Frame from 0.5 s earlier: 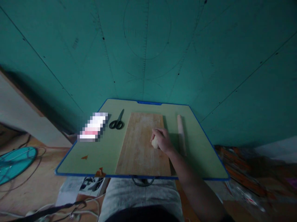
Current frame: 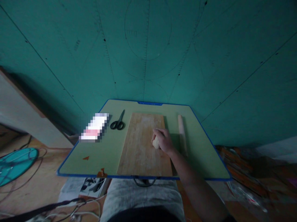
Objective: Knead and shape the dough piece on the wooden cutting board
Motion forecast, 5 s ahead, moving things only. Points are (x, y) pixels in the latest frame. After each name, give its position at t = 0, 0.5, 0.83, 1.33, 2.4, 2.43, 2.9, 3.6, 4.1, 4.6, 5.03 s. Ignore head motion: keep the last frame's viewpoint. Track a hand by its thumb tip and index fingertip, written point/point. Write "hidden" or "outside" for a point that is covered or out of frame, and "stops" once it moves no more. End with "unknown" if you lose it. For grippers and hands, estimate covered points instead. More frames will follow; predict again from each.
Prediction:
pale dough ball: (156, 142) (161, 141) (141, 124) (139, 133) (142, 125) (142, 124) (140, 133) (145, 133) (145, 137) (150, 134) (156, 142)
right hand: (153, 130)/(154, 140) (160, 125)/(162, 135) (151, 119)/(142, 118) (164, 122)/(160, 119) (150, 115)/(146, 121) (150, 115)/(145, 119) (153, 128)/(151, 125) (146, 120)/(144, 130) (153, 120)/(148, 126) (160, 121)/(149, 123) (162, 128)/(153, 137)

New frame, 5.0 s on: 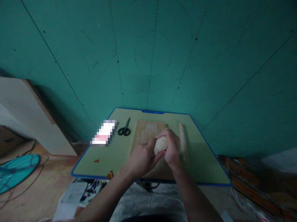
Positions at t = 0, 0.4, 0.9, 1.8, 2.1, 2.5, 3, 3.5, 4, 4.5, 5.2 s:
pale dough ball: (161, 146) (163, 148) (156, 140) (150, 133) (151, 135) (153, 139) (152, 143) (157, 140) (154, 141) (154, 137) (160, 130)
left hand: (165, 151)/(159, 142) (165, 156)/(164, 148) (159, 145)/(156, 137) (143, 145)/(148, 146) (144, 144)/(149, 150) (145, 145)/(150, 152) (145, 145)/(150, 154) (146, 146)/(150, 155) (146, 147)/(149, 157) (148, 150)/(148, 161) (154, 151)/(148, 138)
right hand: (166, 133)/(158, 141) (171, 132)/(164, 146) (165, 129)/(157, 132) (148, 130)/(148, 132) (148, 130)/(148, 134) (151, 124)/(150, 131) (154, 124)/(154, 132) (158, 121)/(159, 131) (151, 137)/(149, 139) (151, 127)/(154, 136) (158, 130)/(158, 126)

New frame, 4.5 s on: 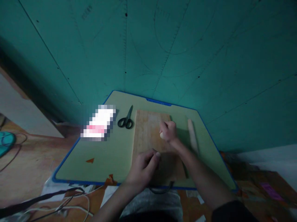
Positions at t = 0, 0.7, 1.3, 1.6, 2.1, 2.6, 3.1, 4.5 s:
pale dough ball: (162, 134) (170, 126) (170, 131) (173, 132) (177, 137) (164, 135) (152, 133) (164, 135)
left hand: (159, 153)/(158, 166) (162, 151)/(155, 134) (147, 150)/(143, 136) (148, 149)/(143, 135) (142, 142)/(139, 133) (156, 164)/(144, 134) (150, 153)/(143, 136) (113, 113)/(103, 110)
right hand: (160, 122)/(161, 132) (168, 126)/(167, 121) (167, 131)/(169, 125) (175, 129)/(172, 126) (179, 126)/(175, 131) (144, 129)/(145, 137) (149, 120)/(148, 125) (165, 124)/(161, 133)

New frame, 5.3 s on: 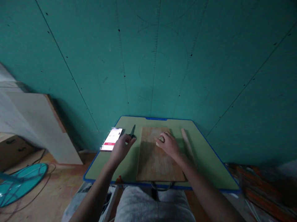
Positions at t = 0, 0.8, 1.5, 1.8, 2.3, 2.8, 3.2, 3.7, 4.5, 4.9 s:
pale dough ball: (162, 139) (160, 141) (158, 150) (160, 147) (159, 150) (159, 149) (160, 150) (159, 151) (158, 153) (161, 150)
wooden rolling pin: (188, 146) (188, 147) (188, 129) (183, 117) (160, 121) (166, 125) (171, 123) (155, 129) (154, 126) (183, 126)
left hand: (134, 138)/(131, 143) (162, 151)/(162, 139) (161, 157)/(159, 143) (164, 153)/(161, 144) stops
right hand: (156, 139)/(159, 139) (181, 138)/(181, 139) (185, 131)/(186, 131) (170, 115)/(178, 122) (150, 124)/(158, 131) (157, 126)/(163, 132) (162, 122)/(168, 130) (150, 134)/(156, 138) (149, 135)/(155, 141) (175, 121)/(180, 127)

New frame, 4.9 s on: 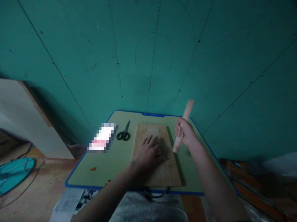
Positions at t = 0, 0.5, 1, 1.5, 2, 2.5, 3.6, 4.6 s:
pale dough ball: (157, 150) (152, 140) (153, 142) (152, 149) (150, 145) (148, 141) hidden hidden
wooden rolling pin: (183, 126) (184, 143) (200, 153) (200, 153) (200, 153) (198, 141) (195, 146) (195, 146)
left hand: (163, 158)/(162, 147) (156, 133)/(153, 139) (146, 126)/(156, 135) (146, 131)/(154, 136) (156, 134)/(158, 135) (144, 132)/(150, 134) (149, 137)/(154, 137) (141, 135)/(150, 138)
right hand: (174, 119)/(178, 126) (179, 142)/(180, 140) (151, 143)/(149, 134) (151, 134)/(152, 145) (155, 134)/(152, 125) (196, 140)/(194, 140) (146, 150)/(143, 141) (130, 149)/(136, 151)

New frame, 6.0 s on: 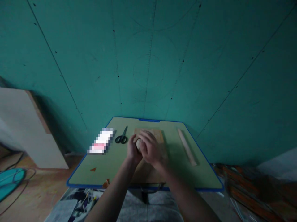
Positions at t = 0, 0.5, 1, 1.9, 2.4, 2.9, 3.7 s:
pale dough ball: (139, 144) (151, 141) (141, 142) hidden hidden (150, 145) (149, 147)
right hand: (141, 141)/(137, 135) (153, 124)/(150, 136) (137, 143)/(136, 135) (133, 139)/(133, 135) (135, 148)/(135, 140) (148, 143)/(143, 136) (145, 147)/(145, 138)

